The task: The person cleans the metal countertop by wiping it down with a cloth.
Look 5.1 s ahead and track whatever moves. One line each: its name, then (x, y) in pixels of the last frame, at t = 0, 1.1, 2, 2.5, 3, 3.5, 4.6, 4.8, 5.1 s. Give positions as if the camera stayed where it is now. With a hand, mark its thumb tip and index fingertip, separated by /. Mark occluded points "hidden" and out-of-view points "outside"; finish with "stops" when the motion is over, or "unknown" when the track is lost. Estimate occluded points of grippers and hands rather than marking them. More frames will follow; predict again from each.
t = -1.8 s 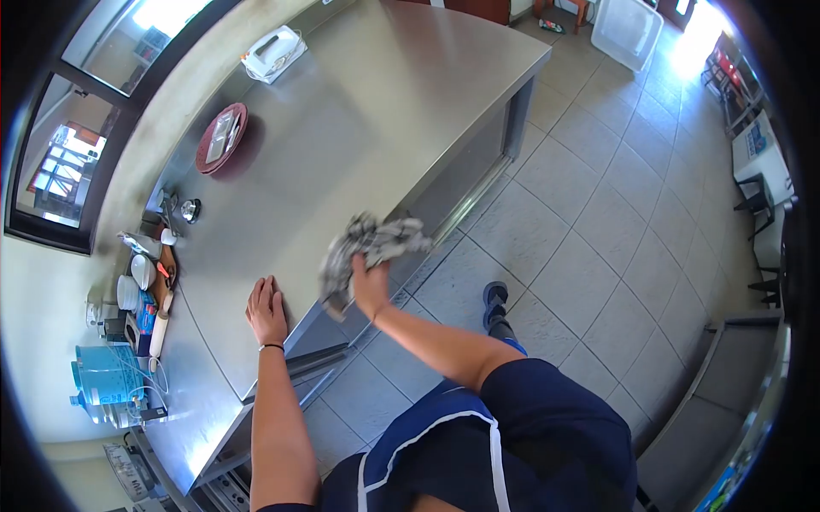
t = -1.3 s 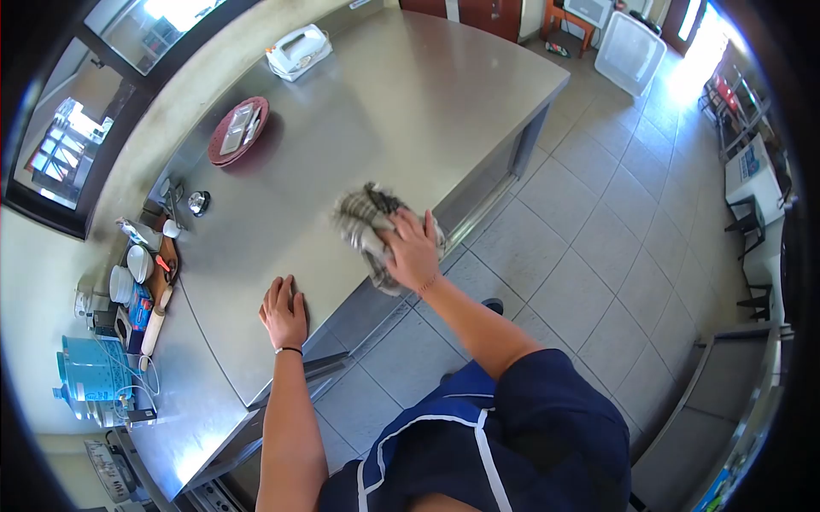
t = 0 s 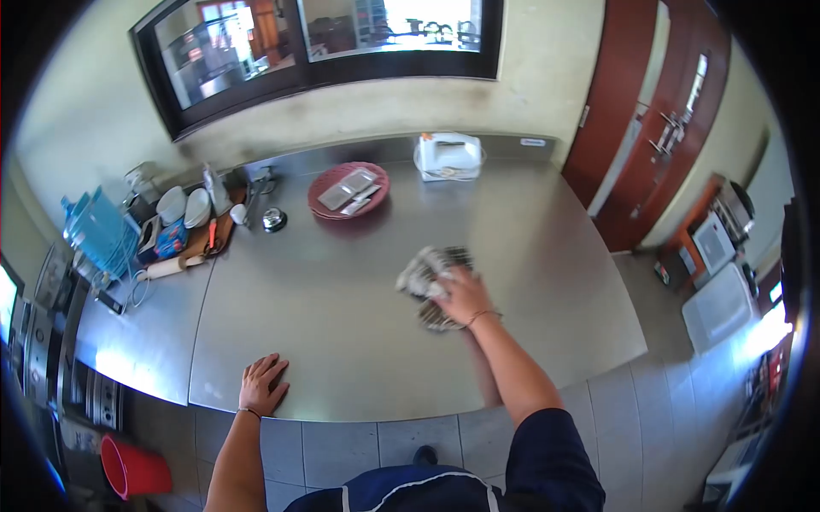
gray checkered cloth: (434, 283) (331, 417) (171, 399) (162, 389) (167, 366) (259, 357) (213, 381) (250, 387) (188, 390)
left hand: (286, 387)/(283, 363) (245, 470)/(242, 460) (182, 461)/(180, 454) (156, 409)/(142, 395) (166, 401)/(153, 380) (164, 415)/(153, 382) unknown
right hand: (435, 298)/(438, 278) (350, 429)/(325, 428) (181, 408)/(170, 404) (174, 394)/(159, 387) (171, 380)/(166, 361) (250, 363)/(267, 354) (210, 386)/(216, 373) (242, 387)/(255, 382) (190, 401)/(189, 384)

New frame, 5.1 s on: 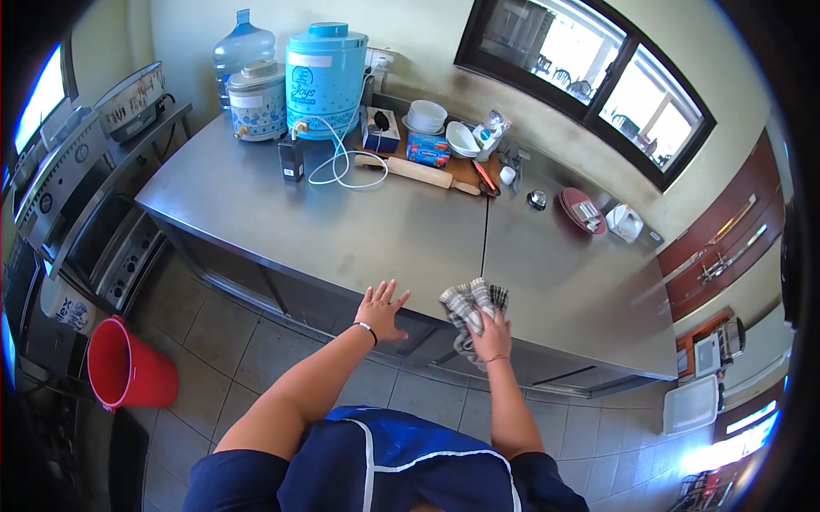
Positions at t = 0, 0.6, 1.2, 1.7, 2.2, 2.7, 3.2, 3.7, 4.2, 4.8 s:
gray checkered cloth: (473, 312) (463, 304) (599, 340) (581, 303) (549, 300) (573, 306) (599, 327) (600, 327) (559, 312) (517, 348)
right hand: (470, 325)/(478, 307) (459, 323)/(466, 304) (593, 336)/(602, 335) (577, 305)/(582, 297) (543, 314)/(547, 298) (565, 312)/(572, 306) (595, 332)/(601, 327) (592, 329)/(599, 327) (555, 320)/(560, 310) (516, 364)/(526, 346)

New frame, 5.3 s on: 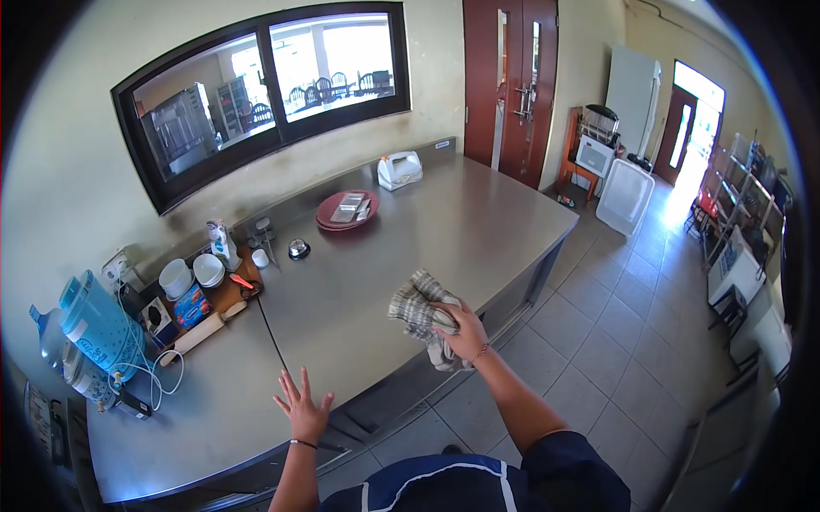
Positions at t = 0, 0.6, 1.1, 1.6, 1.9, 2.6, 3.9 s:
gray checkered cloth: (427, 314) (380, 325) (474, 253) (387, 297) (474, 228) (429, 218) (492, 209)
left hand: (331, 398)/(300, 369) (345, 390)/(312, 367) (348, 390)/(316, 366) (338, 376)/(304, 366) (366, 341)/(335, 331) (386, 324)/(358, 324) (386, 324)/(356, 324)
right hand: (433, 328)/(433, 304) (383, 359)/(372, 342) (459, 269)/(467, 259) (393, 324)/(385, 311) (465, 243)/(469, 234) (430, 233)/(425, 221) (481, 219)/(484, 212)

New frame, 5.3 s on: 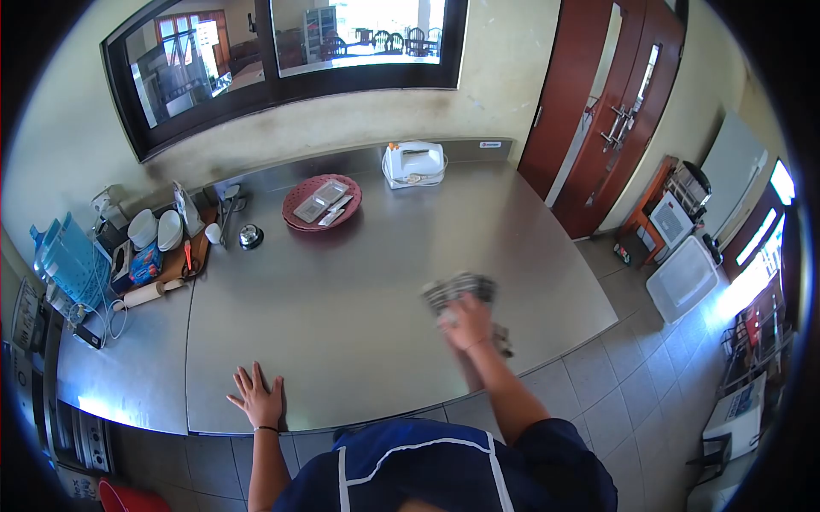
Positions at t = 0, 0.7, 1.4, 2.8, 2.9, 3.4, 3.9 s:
gray checkered cloth: (463, 303) (494, 250) (551, 255) (460, 316) (438, 327) (545, 312) (348, 376)
right hand: (442, 322)/(448, 304) (473, 259)/(483, 250) (538, 264)/(548, 254) (443, 343)/(445, 324) (428, 359)/(428, 341) (522, 318)/(533, 308) (342, 407)/(338, 389)

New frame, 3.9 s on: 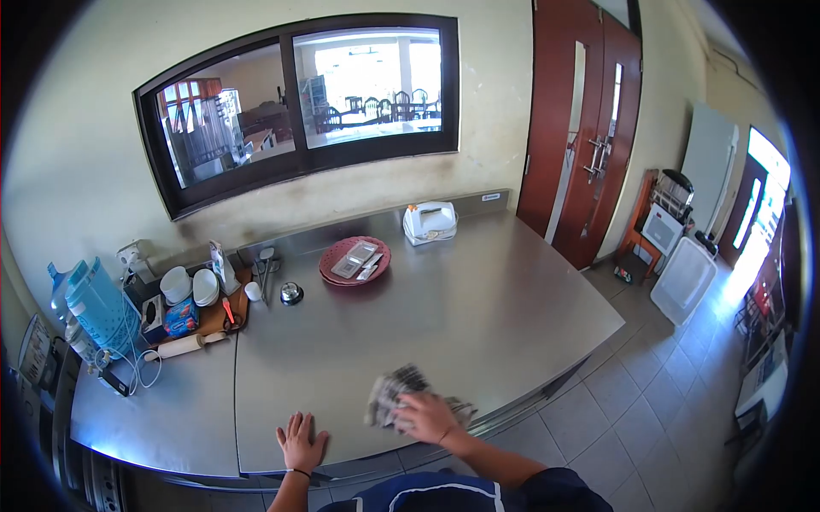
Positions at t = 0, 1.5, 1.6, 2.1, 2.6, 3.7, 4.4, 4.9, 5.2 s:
gray checkered cloth: (406, 399) (400, 389) (436, 359) (549, 284) (401, 333) (520, 326) (467, 353) (474, 323) (397, 376)
left hand: (326, 435)/(308, 415) (318, 433)/(303, 420) (316, 433)/(300, 421) (311, 434)/(298, 422) (310, 433)/(295, 422) (393, 404)/(375, 392) unknown
right hand: (402, 428)/(398, 413) (397, 414)/(393, 398) (432, 384)/(430, 367) (533, 287)/(542, 282) (406, 356)/(396, 344) (517, 345)/(516, 332) (476, 376)/(465, 365) (465, 335)/(466, 320) (454, 384)/(443, 365)

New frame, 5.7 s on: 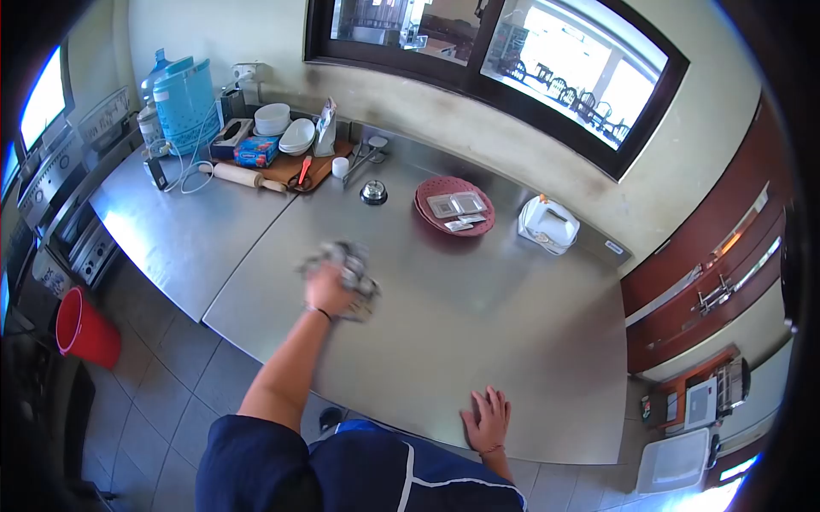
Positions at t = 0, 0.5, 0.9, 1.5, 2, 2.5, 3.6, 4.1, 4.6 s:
gray checkered cloth: (341, 278) (302, 237) (310, 241) (342, 331) (326, 278) (479, 385) (594, 347) (561, 383) (594, 435)
left hand: (355, 293)/(343, 267) (304, 245)/(292, 226) (309, 256)/(305, 234) (326, 358)/(344, 330) (333, 296)/(324, 269) (456, 355)/(455, 329) (372, 354)/(362, 321) (374, 355)/(364, 324) (381, 354)/(367, 323)
right hand: (462, 413)/(475, 395) (463, 410)/(478, 393) (465, 408)/(482, 392) (466, 408)/(482, 392) (467, 408)/(482, 392) (451, 401)/(463, 377) (587, 336)/(598, 335) (544, 388)/(556, 375) (585, 426)/(596, 423)

